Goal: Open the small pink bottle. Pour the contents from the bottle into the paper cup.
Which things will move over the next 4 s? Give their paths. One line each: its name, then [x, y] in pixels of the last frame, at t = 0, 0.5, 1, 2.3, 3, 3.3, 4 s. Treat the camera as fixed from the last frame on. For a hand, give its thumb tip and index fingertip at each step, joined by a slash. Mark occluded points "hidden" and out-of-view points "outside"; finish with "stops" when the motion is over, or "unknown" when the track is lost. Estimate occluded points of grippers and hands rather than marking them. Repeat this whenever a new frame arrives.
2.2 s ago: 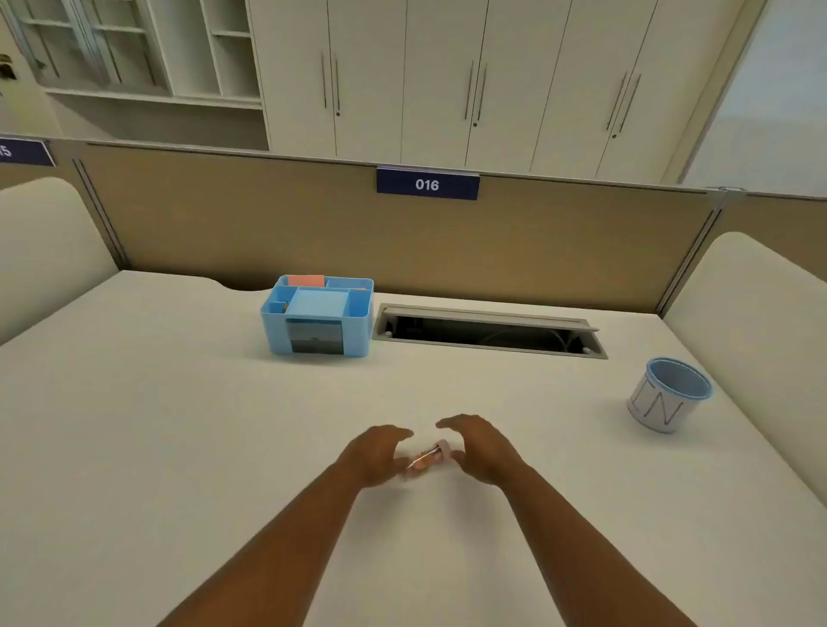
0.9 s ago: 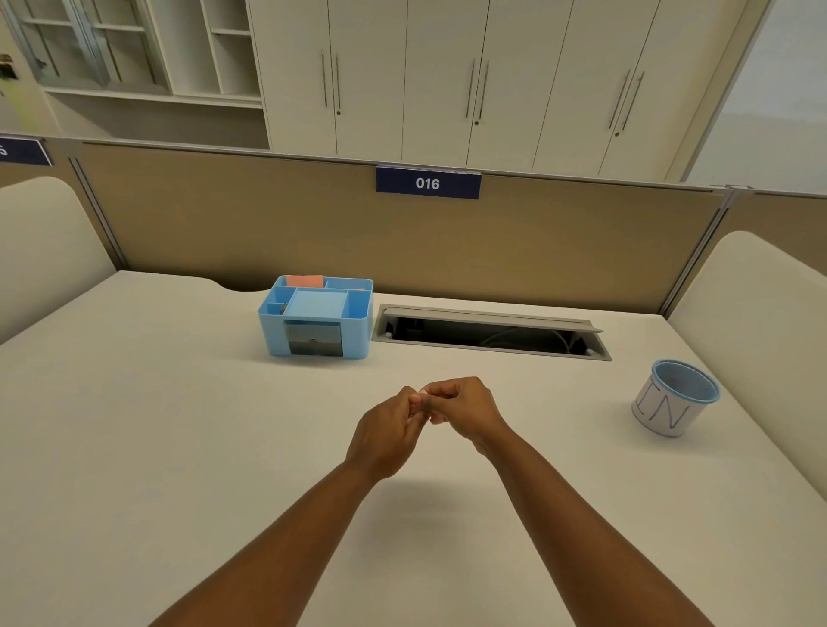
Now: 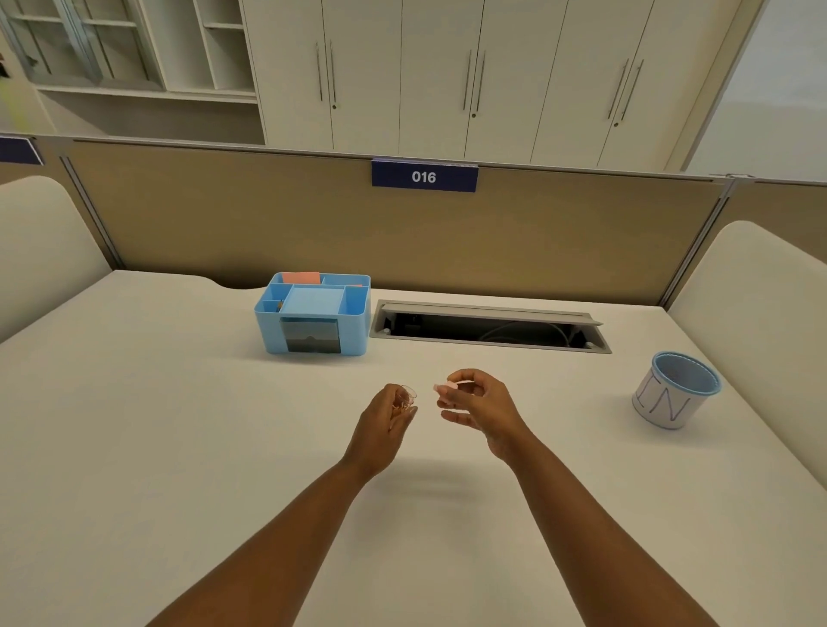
small clear pink bottle: [404, 402] [389, 397] [399, 409] [687, 382] [702, 375] [701, 376] [697, 366]
small pink bottle cap: [443, 389] [458, 435] [453, 454] stops
left hand: [413, 403]/[410, 398] [402, 395]/[390, 377] [414, 407]/[403, 390] [536, 417]/[518, 384] [552, 430]/[534, 393] stops
right hand: [435, 386]/[441, 379] [448, 434]/[453, 432] [445, 457]/[447, 450] [697, 395]/[698, 395] [711, 377]/[735, 368] [704, 374]/[712, 367] [725, 361]/[731, 358]

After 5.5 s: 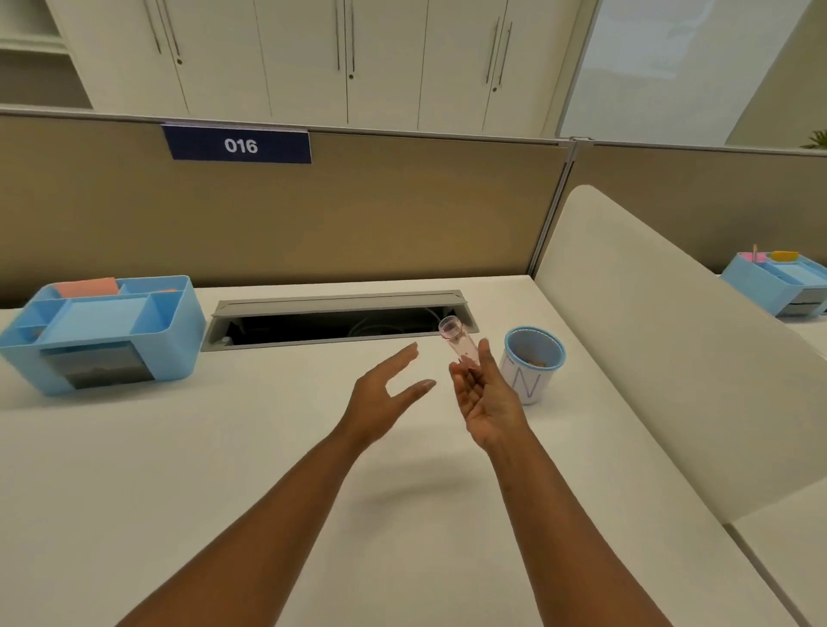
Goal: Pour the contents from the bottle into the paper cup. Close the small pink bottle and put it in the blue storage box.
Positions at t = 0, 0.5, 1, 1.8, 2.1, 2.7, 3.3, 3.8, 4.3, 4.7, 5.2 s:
small clear pink bottle: [460, 343] [275, 389] [200, 421] [180, 443] [186, 441] [171, 469] [180, 472] [187, 472] [165, 392] [123, 319] [79, 330]
small pink bottle cap: [287, 492] [287, 492] [276, 451] [180, 403] [186, 403] [200, 435] [212, 443] [212, 443] [200, 383] [156, 319] [113, 326]
left hand: [432, 380]/[416, 341] [281, 379]/[272, 362] [215, 423]/[208, 408] [199, 422]/[198, 406] [195, 422]/[206, 410] [204, 452]/[204, 446] [212, 457]/[221, 446] [213, 461]/[223, 441] [73, 398]/[26, 344] [62, 391]/[27, 332] [76, 405]/[30, 335]
right hand: [478, 343]/[458, 362] [291, 432]/[302, 438] [267, 457]/[272, 445] [179, 396]/[183, 386] [183, 399]/[186, 380] [197, 440]/[191, 419] [210, 453]/[201, 427] [203, 459]/[197, 433] [188, 387]/[191, 374] [146, 316]/[154, 306] [102, 322]/[116, 308]

